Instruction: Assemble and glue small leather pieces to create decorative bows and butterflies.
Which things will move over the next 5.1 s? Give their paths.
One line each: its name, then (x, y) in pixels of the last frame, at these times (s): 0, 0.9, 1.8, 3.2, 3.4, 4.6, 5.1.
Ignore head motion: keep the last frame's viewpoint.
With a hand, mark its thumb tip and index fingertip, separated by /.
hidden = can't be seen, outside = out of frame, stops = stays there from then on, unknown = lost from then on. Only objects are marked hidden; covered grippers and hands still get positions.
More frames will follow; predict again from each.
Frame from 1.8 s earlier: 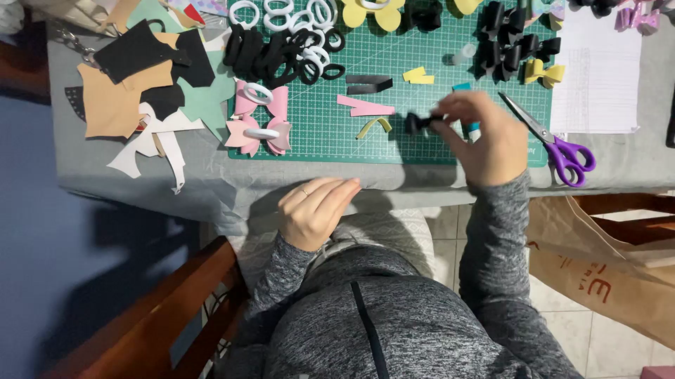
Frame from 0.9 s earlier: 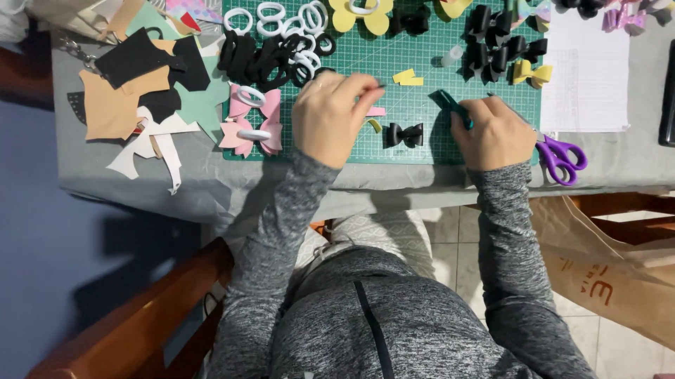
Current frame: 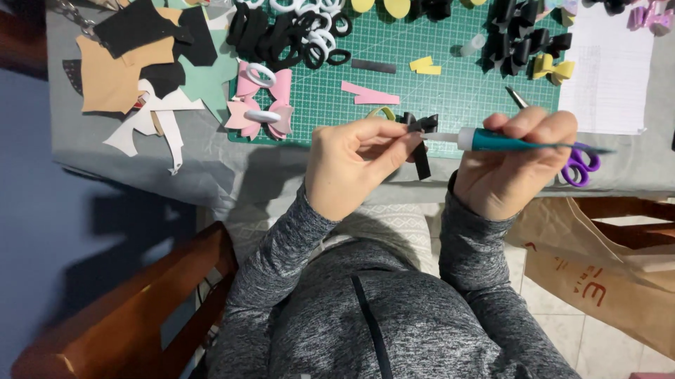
black leather bow with hair tie: (421, 123) (421, 123) (421, 123) (410, 127) (410, 129) (441, 125) (433, 125)
teal glue tube: (506, 141) (494, 160) (501, 160) (498, 102) stops
black leather strip: (421, 158) (424, 162) (425, 162) (438, 130) (442, 137) (506, 99) (505, 98)
left hand: (411, 141)/(411, 130) (417, 148)/(416, 137) (418, 150)/(418, 137) (428, 135)/(431, 121) (431, 138)/(434, 124) (438, 161)/(431, 115) (424, 132)/(428, 123)
right hand: (551, 146)/(528, 135) (527, 172)/(527, 152) (533, 173)/(536, 153) (454, 126)/(437, 122) (456, 147)/(450, 146) (464, 122)/(501, 88) (475, 117)/(500, 85)

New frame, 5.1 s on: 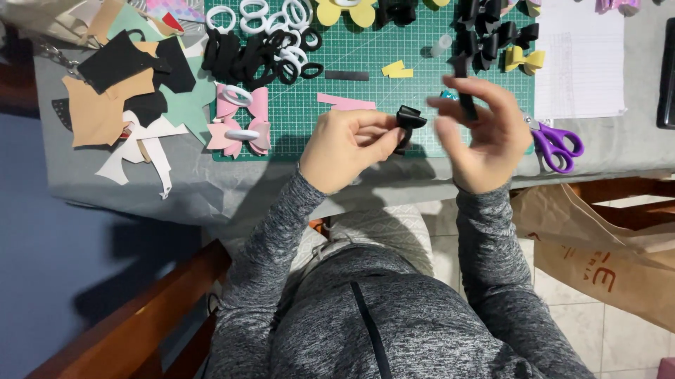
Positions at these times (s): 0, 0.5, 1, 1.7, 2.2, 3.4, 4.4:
black leather bow with hair tie: (407, 126) (407, 120) (411, 113) (408, 110) (411, 111) (417, 113) (409, 124)
black leather strip: (465, 95) (479, 106) (450, 125) (447, 131) (447, 131) (448, 137) (440, 118)
left hand: (398, 134)/(402, 124) (391, 132)/(405, 112) (393, 130)/(401, 106) (393, 129)/(398, 105) (393, 129)/(399, 105) (403, 127)/(399, 107) (398, 129)/(400, 117)
right hand: (444, 115)/(463, 82) (487, 108)/(496, 95) (443, 119)/(460, 115) (422, 119)/(443, 111) (421, 118)/(441, 110) (423, 118)/(444, 114) (417, 119)/(437, 110)

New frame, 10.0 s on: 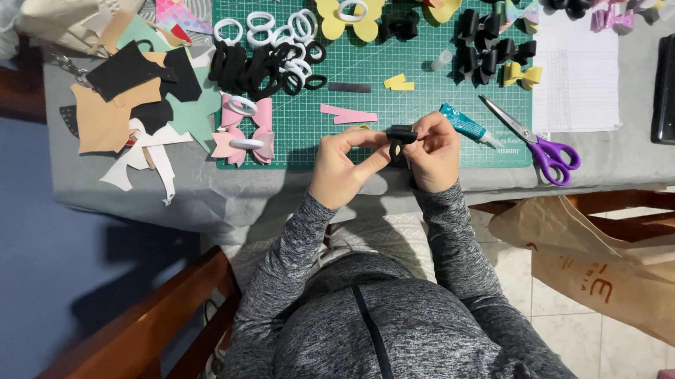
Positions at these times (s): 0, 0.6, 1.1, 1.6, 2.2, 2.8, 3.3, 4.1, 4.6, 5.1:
black leather bow with hair tie: (400, 144) (401, 145) (401, 145) (401, 145) (400, 144) (402, 142) (409, 150) (415, 192) (417, 207) (412, 216)
black leather strip: (422, 138) (422, 139) (423, 139) (423, 138) (425, 138) (408, 119) (392, 123) (394, 192) hidden hidden
left hand: (392, 151)/(391, 143) (394, 151)/(392, 145) (394, 151)/(392, 145) (393, 152)/(391, 144) (392, 150)/(392, 139) (391, 150)/(386, 133) (394, 155)/(388, 141) (409, 185)/(397, 159) (393, 211)/(410, 212) (390, 220)/(403, 227)
right hand: (407, 141)/(421, 133) (408, 141)/(420, 135) (409, 142)/(421, 135) (407, 141)/(420, 135) (410, 143)/(424, 129) (409, 142)/(416, 128) (413, 154)/(415, 140) (415, 186)/(423, 180) (422, 206)/(428, 196) (435, 216)/(431, 211)

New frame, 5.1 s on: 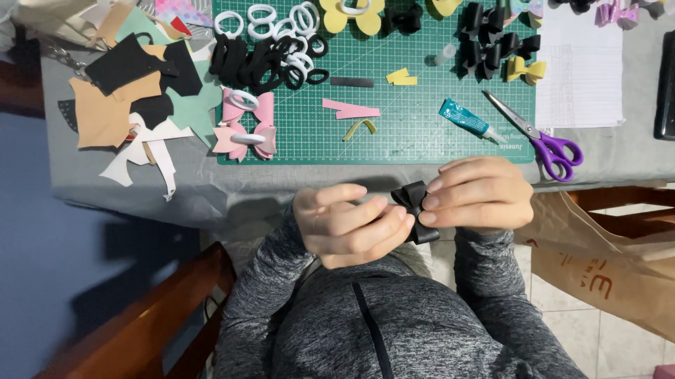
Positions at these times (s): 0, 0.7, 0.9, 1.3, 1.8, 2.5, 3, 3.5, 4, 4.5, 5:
black leather bow with hair tie: (417, 212) (411, 150) (411, 142) (420, 137) (425, 143) (432, 133) (431, 127) (414, 141) (408, 149) (409, 147) (405, 140)
black leather strip: hidden (385, 150) hidden hidden hidden (421, 161) (428, 154) (435, 148) (430, 151) (429, 153) (427, 142)
purple-handled scissors: (537, 138) (537, 138) (537, 138) (537, 138) (537, 138) (537, 138) (537, 138) (537, 138) (537, 138) (537, 138) (557, 138)
left hand: (394, 216)/(408, 224) (395, 159)/(387, 144) (394, 152)/(386, 138) (399, 154)/(398, 142) (405, 163)/(408, 149) (426, 185)/(413, 143) (412, 173)/(415, 137) (401, 150)/(404, 133) (400, 156)/(409, 146) (402, 155)/(411, 144) (398, 146)/(404, 140)
right hand: (440, 212)/(436, 207) (414, 155)/(428, 130) (413, 149)/(427, 121) (418, 144)/(443, 116) (424, 148)/(455, 123) (434, 150)/(468, 136) (425, 144)/(462, 119) (424, 145)/(459, 129) (419, 150)/(462, 119) (565, 163)/(578, 144) (561, 172)/(585, 141)

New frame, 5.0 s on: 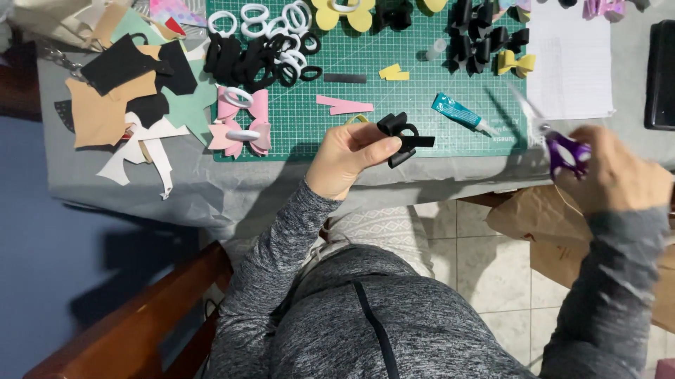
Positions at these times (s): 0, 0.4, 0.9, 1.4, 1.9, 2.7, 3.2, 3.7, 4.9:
black leather bow with hair tie: (399, 139) (400, 133) (399, 134) (407, 131) (407, 130) (408, 123) (397, 122) (385, 151) (398, 162)
black leather strip: (420, 141) (424, 133) (424, 131) (435, 134) (438, 131) (433, 113) (415, 119) (394, 127) (394, 127)
purple-handled scissors: (548, 135) (429, 215) (432, 209) (426, 189) (424, 185) (428, 177) (455, 166) (550, 138) (535, 132)
left hand: (391, 145)/(397, 139) (395, 141)/(392, 143) (396, 142)/(394, 146) (404, 143)/(410, 134) (406, 141)/(410, 133) (407, 132)/(413, 127) (393, 129)/(400, 125) (380, 164)/(389, 143) (389, 172)/(395, 146)
right hand: (555, 169)/(577, 137) (408, 266)/(431, 230) (414, 254)/(432, 225) (403, 229)/(421, 200) (400, 224)/(420, 203) (401, 214)/(422, 198) (434, 204)/(442, 191) (562, 164)/(568, 138) (413, 160)/(423, 151)

